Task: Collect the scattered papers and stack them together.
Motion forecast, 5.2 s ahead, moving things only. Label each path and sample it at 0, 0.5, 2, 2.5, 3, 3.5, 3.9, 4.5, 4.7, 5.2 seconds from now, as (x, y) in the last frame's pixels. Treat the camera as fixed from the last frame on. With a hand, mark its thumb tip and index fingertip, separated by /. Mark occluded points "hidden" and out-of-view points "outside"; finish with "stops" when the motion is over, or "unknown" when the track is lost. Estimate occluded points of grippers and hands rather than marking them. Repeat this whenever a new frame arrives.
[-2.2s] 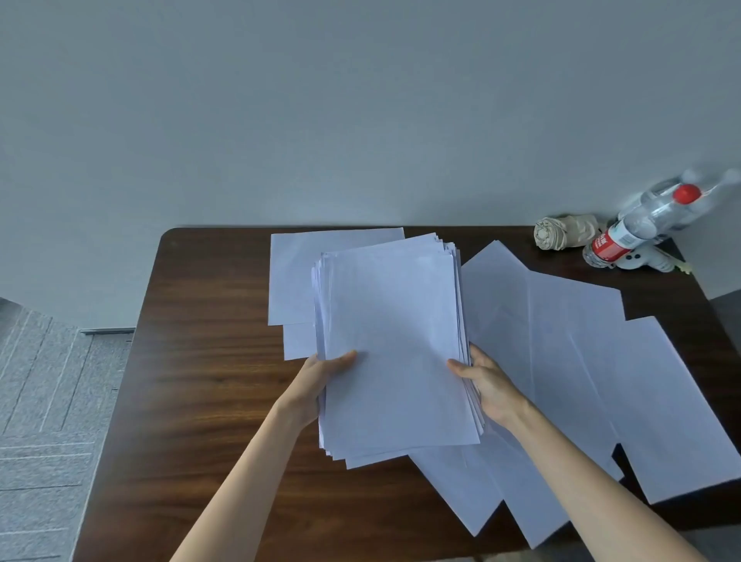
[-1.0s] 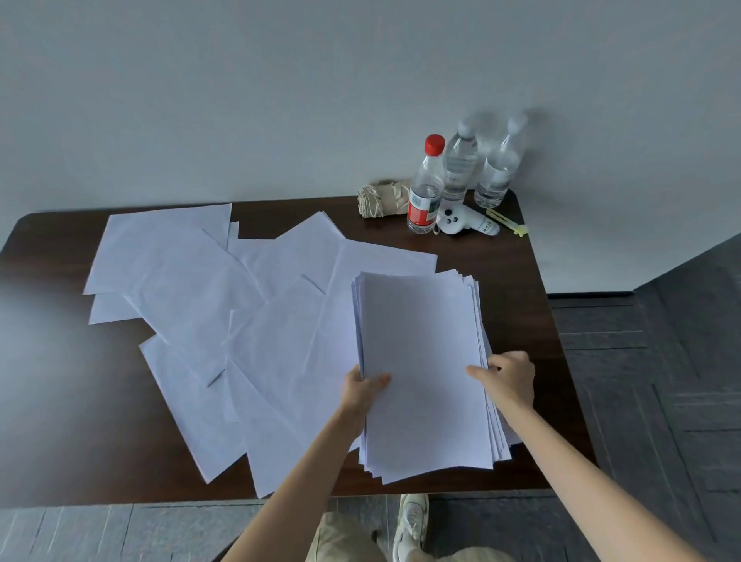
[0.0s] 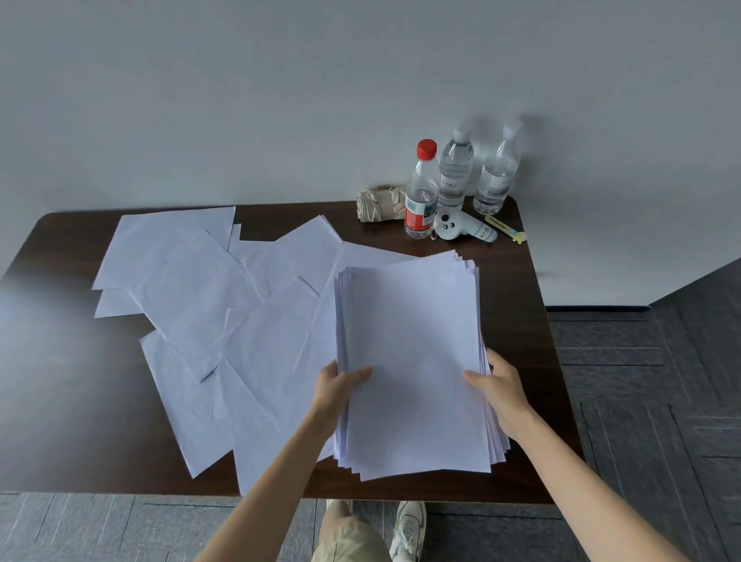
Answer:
thick stack of white paper: (415, 366) (379, 328) (331, 333) (299, 366) (303, 382) (297, 380) (277, 381) (284, 386) (287, 384) (273, 371)
white paper sheet: (276, 353) (276, 353) (276, 353) (414, 389) (414, 390) hidden hidden hidden hidden hidden
left hand: (375, 374)/(368, 370) (343, 328)/(333, 314) (287, 346)/(289, 321) (268, 403)/(262, 384) (267, 404)/(256, 406) (257, 396)/(256, 382) (238, 382)/(240, 367) (243, 377)/(223, 392) (251, 384)/(247, 395) (238, 382)/(243, 370)
right hand: (466, 371)/(464, 350) (430, 344)/(432, 324) (374, 328)/(377, 316) (337, 340)/(345, 324) (342, 345)/(346, 333) (337, 355)/(349, 348) (331, 372)/(331, 358) (339, 383)/(344, 369) (340, 383)/(345, 367) (360, 350)/(354, 323)

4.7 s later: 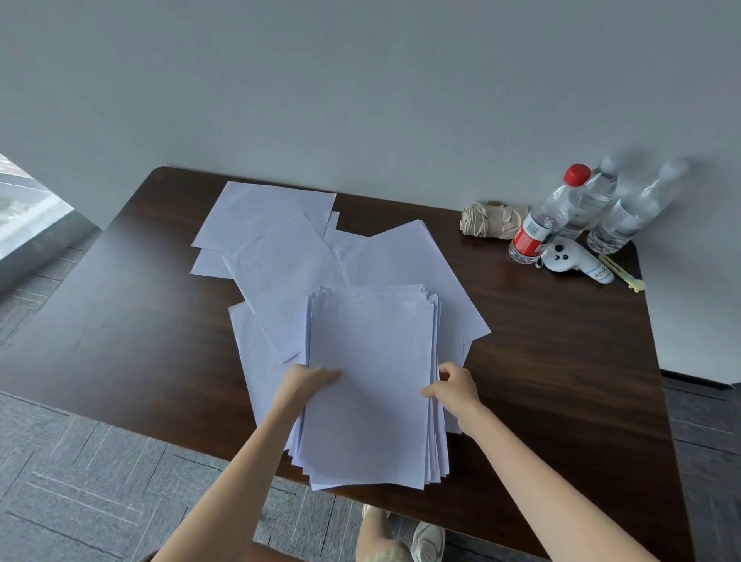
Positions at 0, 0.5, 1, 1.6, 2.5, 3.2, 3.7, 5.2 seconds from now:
thick stack of white paper: (369, 384) (366, 369) (326, 322) (309, 286) (316, 276) (327, 285) (295, 303) (402, 341)
white paper sheet: (419, 271) (419, 271) (419, 271) (402, 250) (406, 239) (404, 225) hidden hidden
white paper sheet: (453, 423) (453, 423) (453, 423) (453, 423) (453, 423) (453, 423) (414, 342) hidden
left hand: (338, 376)/(325, 384) (333, 372)/(335, 360) (287, 336)/(289, 323) (279, 298)/(273, 287) (285, 285)/(285, 275) (299, 293)/(299, 287) (268, 319)/(264, 313) (370, 345)/(368, 334)
right hand: (425, 396)/(431, 380) (450, 367)/(446, 337) (456, 344)/(452, 332) (415, 336)/(422, 307) (453, 293)/(463, 295) (453, 286)/(458, 284) (433, 300)/(435, 303) (439, 342)/(440, 334)

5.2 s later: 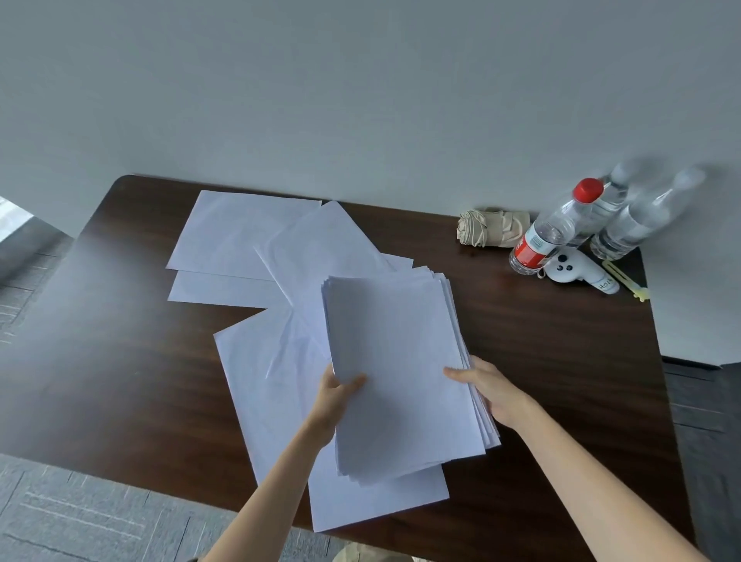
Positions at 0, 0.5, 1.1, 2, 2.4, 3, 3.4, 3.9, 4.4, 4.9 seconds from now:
thick stack of white paper: (402, 371) (408, 376) (415, 404) (383, 407) (388, 402) (403, 387) (410, 386) (409, 418) (404, 387) (409, 386)
white paper sheet: (376, 492) (327, 450) (321, 433) hidden hidden hidden hidden hidden hidden hidden
white paper sheet: (322, 257) (322, 257) (322, 257) (322, 257) (322, 257) (327, 266) (324, 220) (367, 311) (401, 387) hidden
left hand: (368, 380)/(365, 364) (306, 403)/(292, 409) (310, 410)/(308, 413) (347, 415)/(347, 405) (350, 405)/(350, 395) (311, 300)/(321, 301) (296, 253)/(304, 264) (309, 318)/(321, 328) (346, 398)/(341, 411) (351, 395)/(326, 391)
right hand: (441, 371)/(440, 358) (453, 391)/(451, 371) (464, 424)/(460, 401) (429, 417)/(435, 402) (433, 407)/(432, 384) (446, 396)/(447, 369) (449, 393)/(448, 367) (466, 366)/(461, 368) (449, 390)/(456, 375) (459, 411)/(460, 388)

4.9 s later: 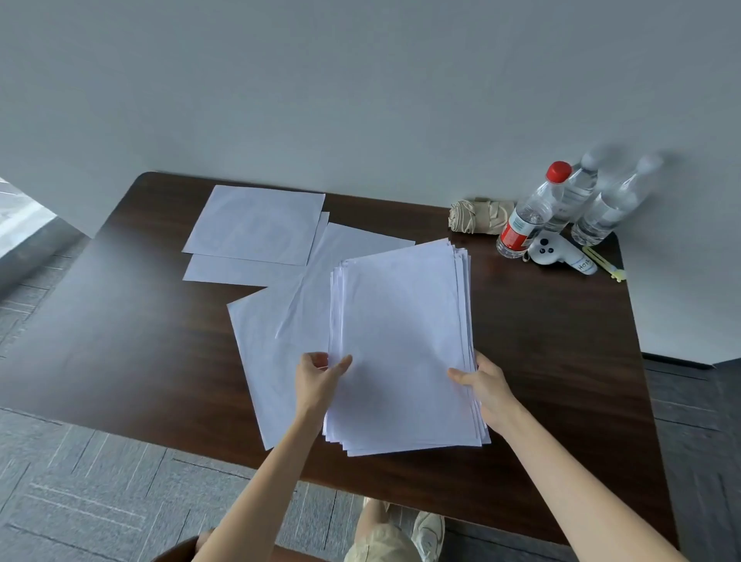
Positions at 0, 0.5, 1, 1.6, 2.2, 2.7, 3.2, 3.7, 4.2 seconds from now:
thick stack of white paper: (403, 350) (365, 311) (343, 291) (345, 291) (320, 289) (232, 305) (241, 326) (322, 331) (330, 319)
white paper sheet: (326, 276) (326, 276) (326, 276) (237, 211) hidden hidden hidden hidden hidden
white paper sheet: (276, 362) (276, 362) (276, 362) (276, 362) (276, 362) (289, 359) (308, 328) hidden hidden
left hand: (350, 356)/(326, 356) (315, 325)/(314, 325) (294, 299)/(292, 300) (306, 291)/(311, 294) (276, 300)/(286, 292) (193, 333)/(198, 319) (202, 353)/(210, 336) (279, 345)/(286, 330) (286, 324)/(288, 320)
right hand: (447, 371)/(449, 353) (408, 335)/(412, 316) (376, 318)/(380, 314) (375, 310)/(395, 312) (368, 308)/(370, 307) (333, 362)/(358, 344) (374, 356)/(373, 363) (372, 330)/(385, 339) (365, 342)/(370, 330)

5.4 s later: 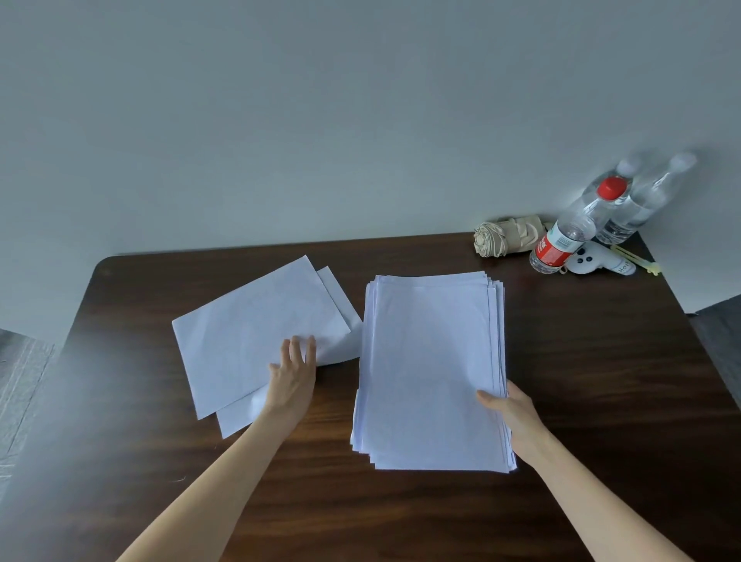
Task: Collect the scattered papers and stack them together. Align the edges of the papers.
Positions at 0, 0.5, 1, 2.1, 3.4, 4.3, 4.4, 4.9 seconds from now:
thick stack of white paper: (433, 371) (430, 371) (465, 376) (430, 375) (424, 261) (432, 305) (434, 295) (427, 297)
pair of white paper sheets: (266, 342) (277, 312) (373, 323) (417, 383) hidden hidden hidden hidden
left hand: (291, 401)/(300, 352) (272, 320)/(281, 316) (328, 299)/(326, 295) (357, 355)/(350, 355) (357, 269)/(367, 264) (393, 304)/(397, 265) (388, 294)/(391, 256) (335, 250)/(371, 255)
right hand: (475, 394)/(480, 382) (474, 397)/(478, 385) (489, 377)/(490, 382) (478, 380)/(484, 378) (481, 311)/(483, 291) (479, 300)/(481, 260) (481, 296)/(487, 257) (480, 305)/(480, 256)

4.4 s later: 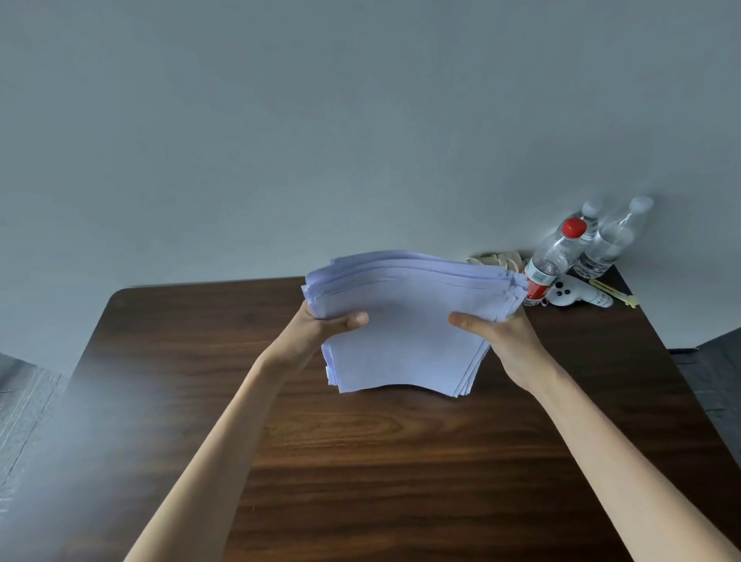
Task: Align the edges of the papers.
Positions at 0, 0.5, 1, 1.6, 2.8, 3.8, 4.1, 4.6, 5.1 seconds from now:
thick stack of white paper: (408, 322) (404, 325) (405, 323) (408, 323) (390, 341) (396, 328) (395, 328) (397, 323) (395, 332)
left hand: (366, 321)/(370, 288) (322, 282)/(354, 286) (344, 294)/(361, 294) (363, 341)/(372, 318) (359, 340)/(366, 308) (362, 332)/(361, 307) (355, 332)/(355, 313) (338, 321)/(353, 324) (317, 292)/(345, 288)
right hand: (450, 324)/(455, 288) (451, 332)/(451, 288) (450, 324)/(449, 283) (448, 313)/(454, 287) (415, 315)/(373, 279) (429, 334)/(435, 300) (431, 335)/(441, 305) (432, 333)/(442, 310) (432, 340)/(434, 299)

